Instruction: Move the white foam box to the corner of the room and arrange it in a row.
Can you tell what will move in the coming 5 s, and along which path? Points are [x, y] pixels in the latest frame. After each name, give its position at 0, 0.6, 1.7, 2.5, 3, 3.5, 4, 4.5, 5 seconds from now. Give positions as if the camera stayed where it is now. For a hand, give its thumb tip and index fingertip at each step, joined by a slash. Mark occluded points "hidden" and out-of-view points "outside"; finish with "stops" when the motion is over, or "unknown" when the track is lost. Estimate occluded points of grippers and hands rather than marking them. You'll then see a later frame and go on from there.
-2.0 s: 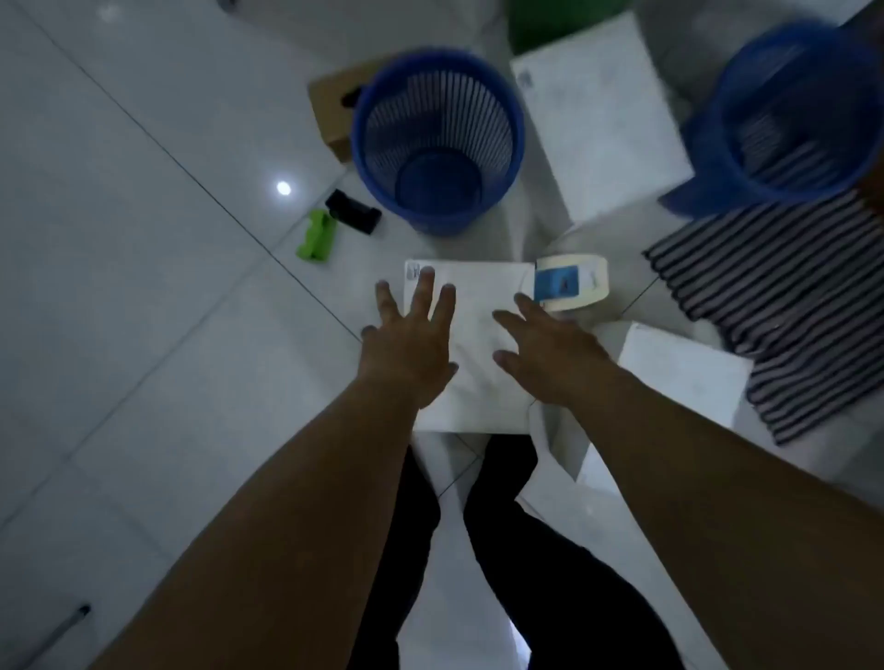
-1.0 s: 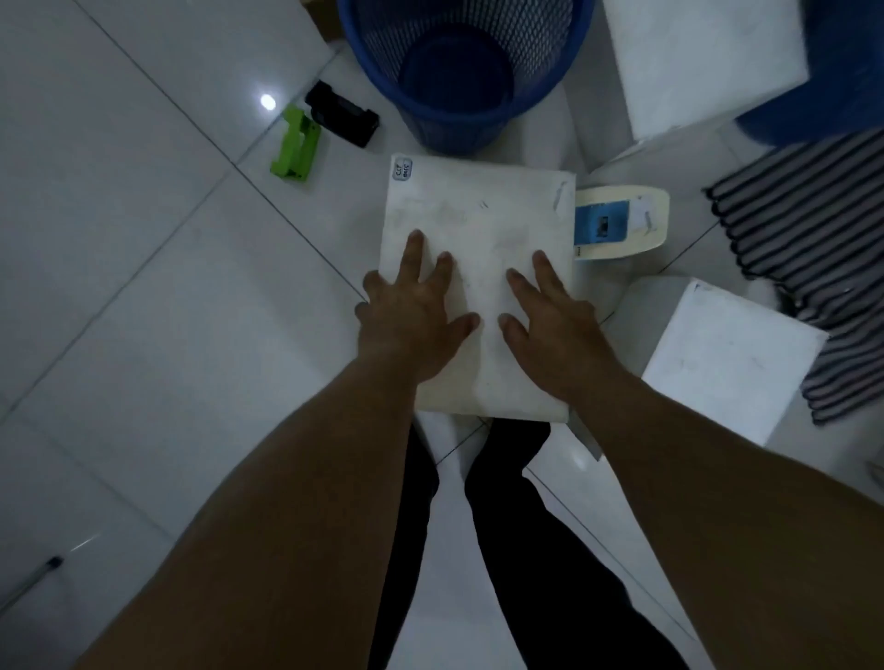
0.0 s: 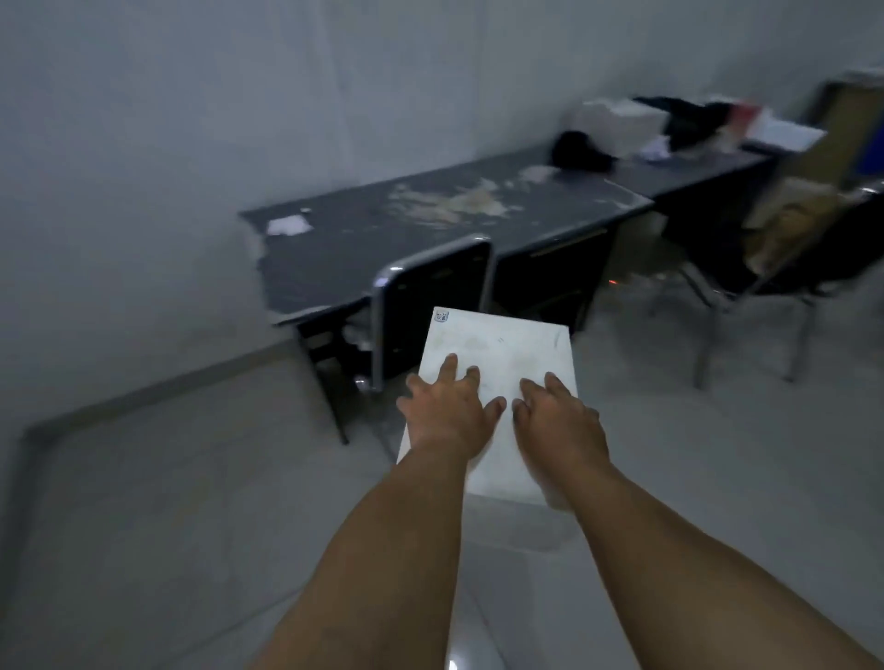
white foam box: [495, 407] [35, 479] [171, 339] [262, 373] [273, 376] stops
left hand: [502, 396]/[472, 363] [21, 464]/outside [163, 335]/[155, 331] [254, 383]/[248, 371] [262, 391]/[262, 382] [210, 352]/[215, 349] [80, 241]/[88, 243] [204, 226]/[211, 230] outside
right hand: [522, 398]/[525, 379] [53, 449]/[83, 436] [181, 327]/[191, 324] [272, 374]/[277, 365] [285, 379]/[287, 369] [212, 351]/[219, 348] [94, 249]/[95, 256] [208, 234]/[233, 244] outside

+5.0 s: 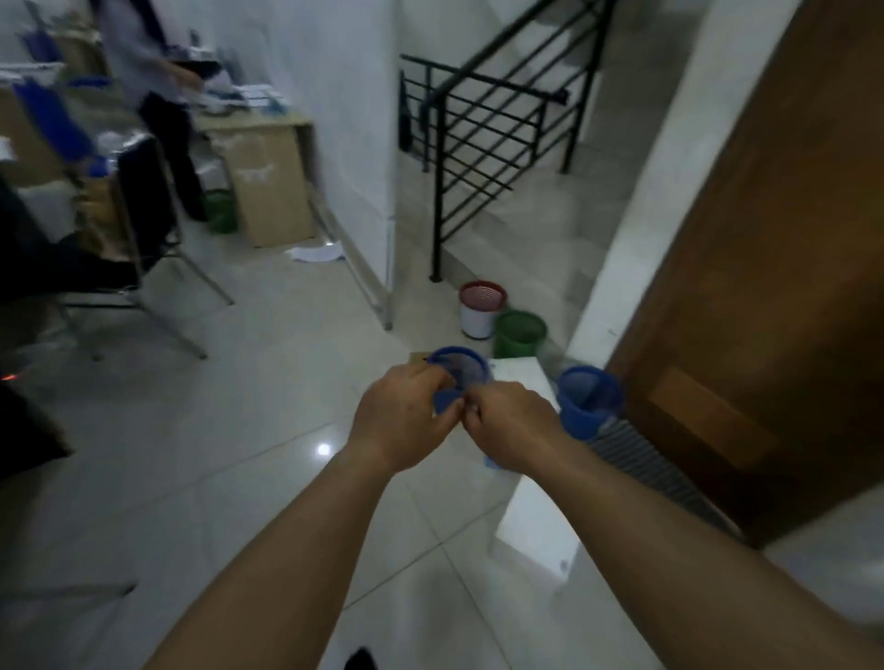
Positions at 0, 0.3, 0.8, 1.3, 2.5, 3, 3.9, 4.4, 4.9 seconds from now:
white foam box: [541, 522] [541, 522] [541, 522] [541, 522] [556, 472] [584, 316] [314, 353] hidden hidden
left hand: [461, 403]/[449, 394] [526, 407]/[524, 389] [562, 414]/[566, 397] [556, 475]/[566, 449] [557, 474]/[548, 449] [584, 311]/[566, 291] [308, 334]/[231, 328] unknown
right hand: [466, 400]/[469, 413] [548, 402]/[544, 398] [607, 427]/[606, 429] [584, 491]/[587, 484] [570, 475]/[579, 465] [605, 314]/[608, 310] [325, 325]/[299, 298] unknown

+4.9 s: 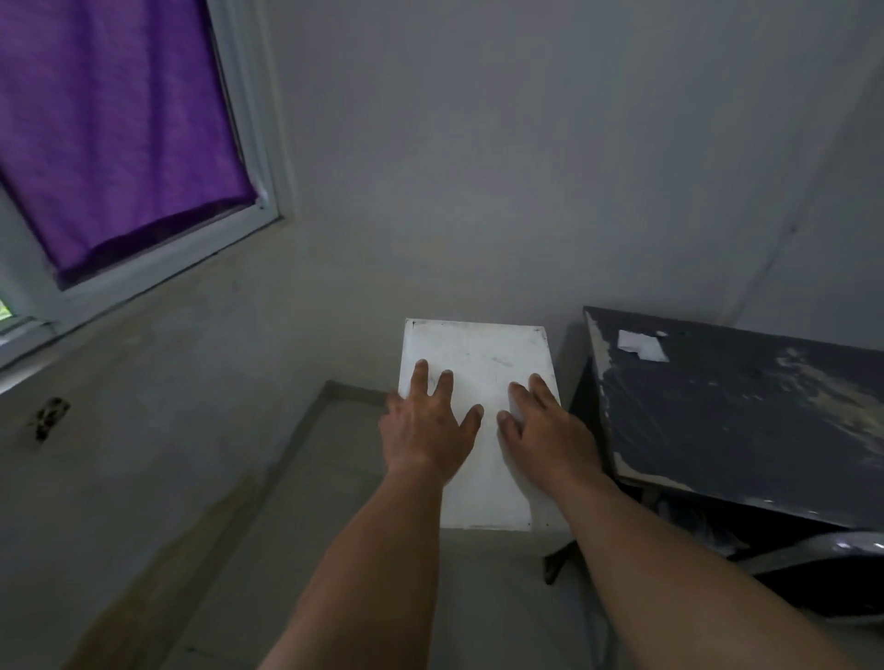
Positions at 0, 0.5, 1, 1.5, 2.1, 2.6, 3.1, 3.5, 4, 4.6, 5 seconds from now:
white foam box: [479, 424] [399, 372] [430, 360] [447, 403] [454, 428] [451, 423] [451, 423] [451, 423] hidden hidden hidden
left hand: [481, 405]/[447, 366] [406, 373]/[387, 351] [435, 376]/[420, 359] [448, 431]/[440, 410] [446, 467]/[446, 438] [446, 461]/[448, 440] [461, 372]/[462, 370] [494, 346]/[494, 356] outside unknown
right hand: [502, 407]/[513, 377] [418, 379]/[431, 368] [443, 377]/[452, 373] [459, 427]/[466, 420] [466, 458]/[469, 448] [462, 452]/[464, 446] [467, 369]/[464, 367] [499, 352]/[499, 353] outside unknown

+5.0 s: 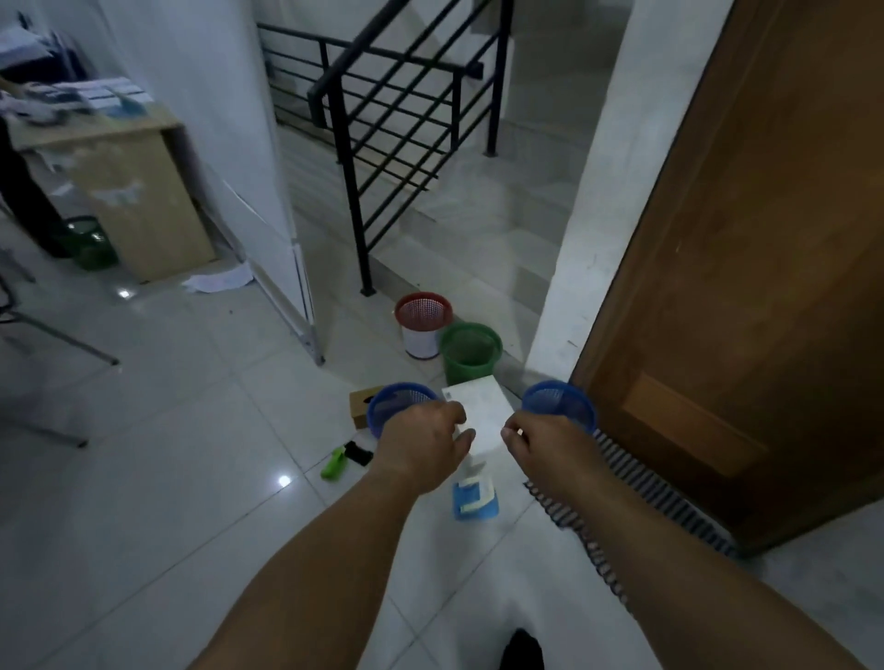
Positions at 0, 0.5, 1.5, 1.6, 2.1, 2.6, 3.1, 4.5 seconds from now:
white foam box: [482, 413] [482, 413] [482, 413] [482, 413] [482, 413] [481, 409] [482, 350] hidden
left hand: [472, 423]/[462, 415] [472, 337]/[462, 342] [480, 420]/[464, 406] [480, 425]/[463, 405] [490, 431]/[464, 407] [481, 401]/[460, 395] [480, 333]/[459, 329] unknown
right hand: [507, 425]/[506, 434] [508, 345]/[507, 349] [486, 405]/[481, 395] [487, 409]/[483, 397] [486, 410]/[486, 393] [484, 394]/[484, 390] [486, 330]/[490, 327] unknown

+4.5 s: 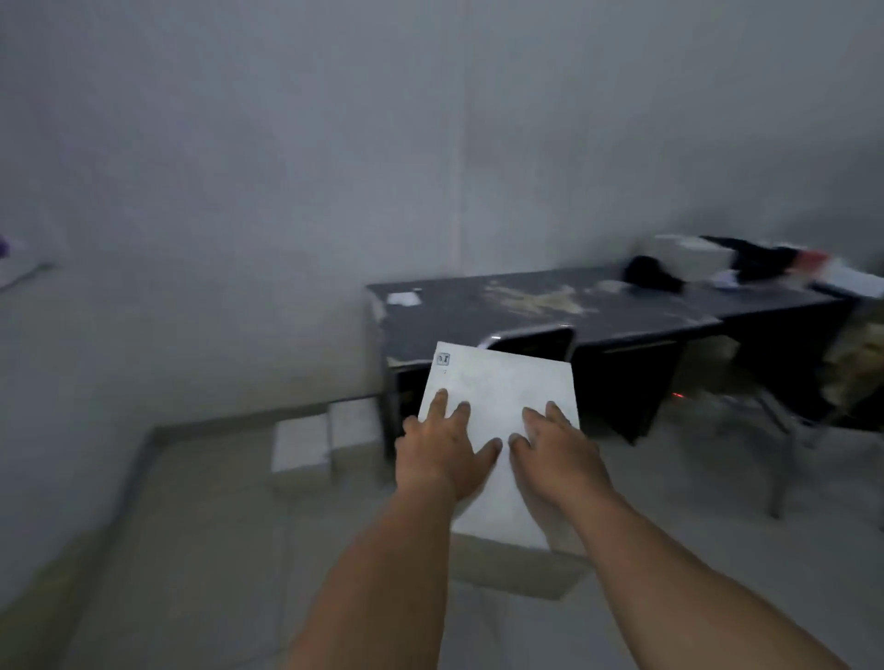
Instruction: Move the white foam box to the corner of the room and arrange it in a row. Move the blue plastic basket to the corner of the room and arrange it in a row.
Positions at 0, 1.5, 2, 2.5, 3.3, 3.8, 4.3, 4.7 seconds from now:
white foam box: [500, 449] [219, 440] [234, 475] [257, 499] [268, 508] [268, 508] [268, 508] hidden
left hand: [500, 437]/[464, 397] [189, 388]/[171, 388] [204, 422]/[190, 419] [232, 462]/[221, 453] [235, 466]/[230, 456] [197, 352]/[196, 352] [251, 288]/[254, 288] [330, 383]/[329, 379]
right hand: [517, 433]/[522, 419] [201, 385]/[209, 385] [216, 424]/[223, 419] [244, 455]/[248, 449] [249, 462]/[255, 453] [202, 352]/[209, 358] [255, 282]/[264, 290] [334, 382]/[336, 404]

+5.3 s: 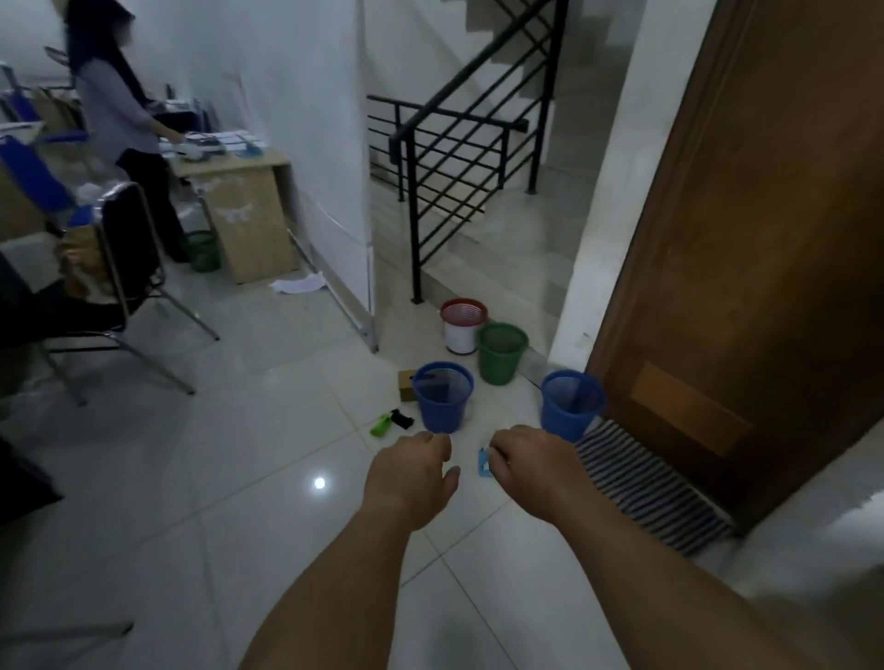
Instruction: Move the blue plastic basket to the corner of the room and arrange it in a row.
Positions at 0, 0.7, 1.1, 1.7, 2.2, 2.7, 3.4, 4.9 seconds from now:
blue plastic basket: [570, 403] [570, 403] [570, 403] [570, 403] [574, 405] [597, 366] [616, 382] hidden
left hand: [460, 461]/[447, 447] [533, 325]/[525, 324] [552, 310]/[549, 308] [552, 375]/[562, 369] [555, 399]/[567, 387] [576, 353]/[592, 344] [597, 356]/[654, 361] unknown
right hand: [489, 443]/[495, 451] [572, 335]/[574, 347] [593, 327]/[591, 337] [587, 386]/[590, 392] [590, 417]/[594, 409] [615, 370]/[623, 367] [570, 385]/[608, 406] unknown

